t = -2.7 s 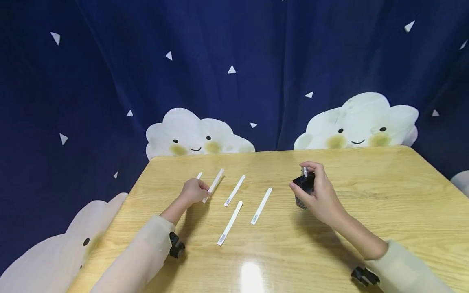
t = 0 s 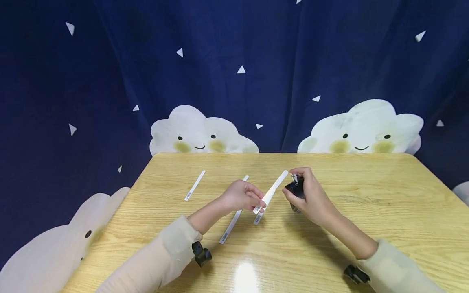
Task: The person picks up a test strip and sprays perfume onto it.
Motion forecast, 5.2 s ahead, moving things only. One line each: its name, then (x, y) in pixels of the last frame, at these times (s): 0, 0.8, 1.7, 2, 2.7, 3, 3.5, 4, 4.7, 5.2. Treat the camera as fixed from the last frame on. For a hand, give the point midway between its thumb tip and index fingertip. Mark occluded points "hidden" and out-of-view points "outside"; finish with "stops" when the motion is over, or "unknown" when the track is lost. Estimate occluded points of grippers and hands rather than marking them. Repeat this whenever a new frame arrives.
white paper test strip: (271, 191) (264, 191) (250, 188) (232, 187) (225, 192) stops
white paper test strip: (195, 186) (195, 186) (195, 186) (195, 186) (195, 186) (195, 186) (202, 183) (207, 183) (213, 183) (227, 180)
left hand: (265, 202) (264, 202) (243, 196) (226, 196) (216, 201) (208, 197) (193, 194) (192, 194) (205, 192) (216, 191)

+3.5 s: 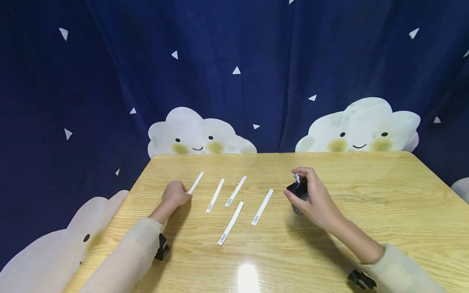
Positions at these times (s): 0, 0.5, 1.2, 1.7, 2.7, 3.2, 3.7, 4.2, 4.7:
white paper test strip: (194, 186) (198, 185) (204, 185) (217, 182) (245, 186) (257, 188) (266, 192) (267, 191) (262, 191)
left hand: (191, 195) (190, 195) (203, 194) (213, 192) (241, 195) (248, 198) (254, 199) stops

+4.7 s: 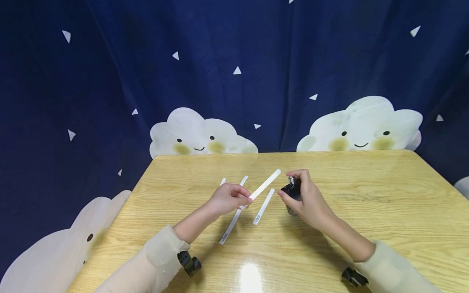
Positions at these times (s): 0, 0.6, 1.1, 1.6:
white paper test strip: (261, 189) (251, 188) (230, 187) (216, 186)
black perfume spray bottle: (292, 194) (298, 192) (300, 193) (304, 195)
left hand: (253, 200) (243, 199) (225, 197) (212, 197)
right hand: (286, 183) (292, 182) (294, 183) (298, 185)

